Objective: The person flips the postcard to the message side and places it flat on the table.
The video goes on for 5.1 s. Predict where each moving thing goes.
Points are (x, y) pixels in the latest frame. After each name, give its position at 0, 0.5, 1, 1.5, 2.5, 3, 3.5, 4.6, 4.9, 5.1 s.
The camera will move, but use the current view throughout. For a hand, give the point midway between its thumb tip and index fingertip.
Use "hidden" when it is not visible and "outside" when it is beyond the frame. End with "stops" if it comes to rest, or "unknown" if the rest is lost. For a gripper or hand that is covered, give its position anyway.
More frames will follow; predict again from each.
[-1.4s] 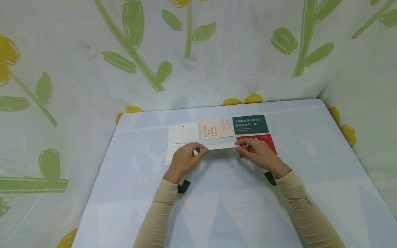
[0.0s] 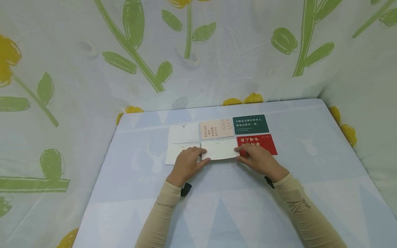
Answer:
pale gray postcard with dark lettering: (220, 149) (220, 151) (220, 152) (220, 155) (220, 157) (219, 155) (219, 153) stops
right hand: (236, 157) (236, 158) (236, 161) (236, 165) (235, 165) (233, 163) (233, 160) (232, 157) (233, 156) (236, 151)

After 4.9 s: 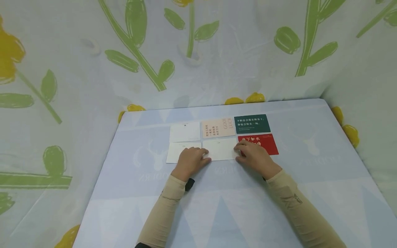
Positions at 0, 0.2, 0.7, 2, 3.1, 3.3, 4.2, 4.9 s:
left hand: (208, 157) (206, 154) (202, 145) (205, 127) (207, 127) (207, 126) (202, 122) (202, 125)
right hand: (234, 156) (237, 151) (242, 142) (230, 127) (226, 126) (227, 126) (226, 125) (233, 120)

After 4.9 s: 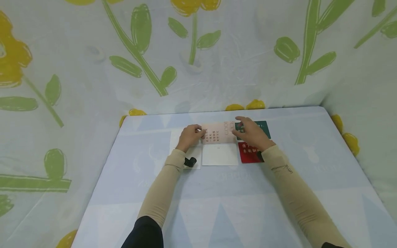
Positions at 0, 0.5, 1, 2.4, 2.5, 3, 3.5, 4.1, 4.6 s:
right hand: (233, 126) (234, 131) (233, 133) (233, 130) (233, 130) (233, 130) (232, 134) (231, 136) (230, 137)

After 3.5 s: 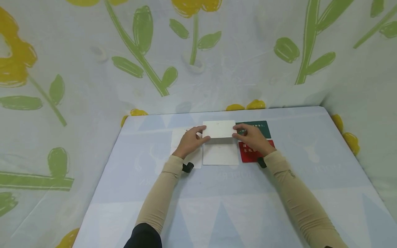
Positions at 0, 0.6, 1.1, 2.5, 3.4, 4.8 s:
left hand: (207, 133) (208, 136) (208, 137) (207, 137) (225, 146) (243, 149)
right hand: (233, 133) (231, 135) (231, 137) (232, 138) (252, 142) (274, 150)

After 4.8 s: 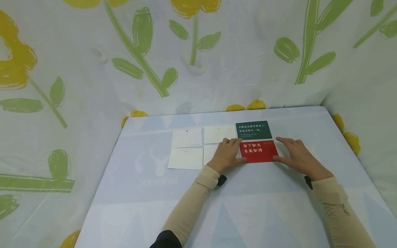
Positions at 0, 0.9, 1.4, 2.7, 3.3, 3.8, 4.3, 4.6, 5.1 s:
red postcard with white back: (259, 152) (261, 150) (261, 151) (265, 152) (269, 145) (267, 146) stops
right hand: (274, 150) (274, 146) (276, 149) (279, 152) (282, 146) (278, 150) stops

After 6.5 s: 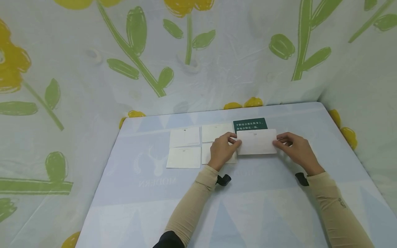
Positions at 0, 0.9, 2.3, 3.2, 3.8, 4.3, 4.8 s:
red postcard with white back: (257, 142) (258, 145) (258, 148) stops

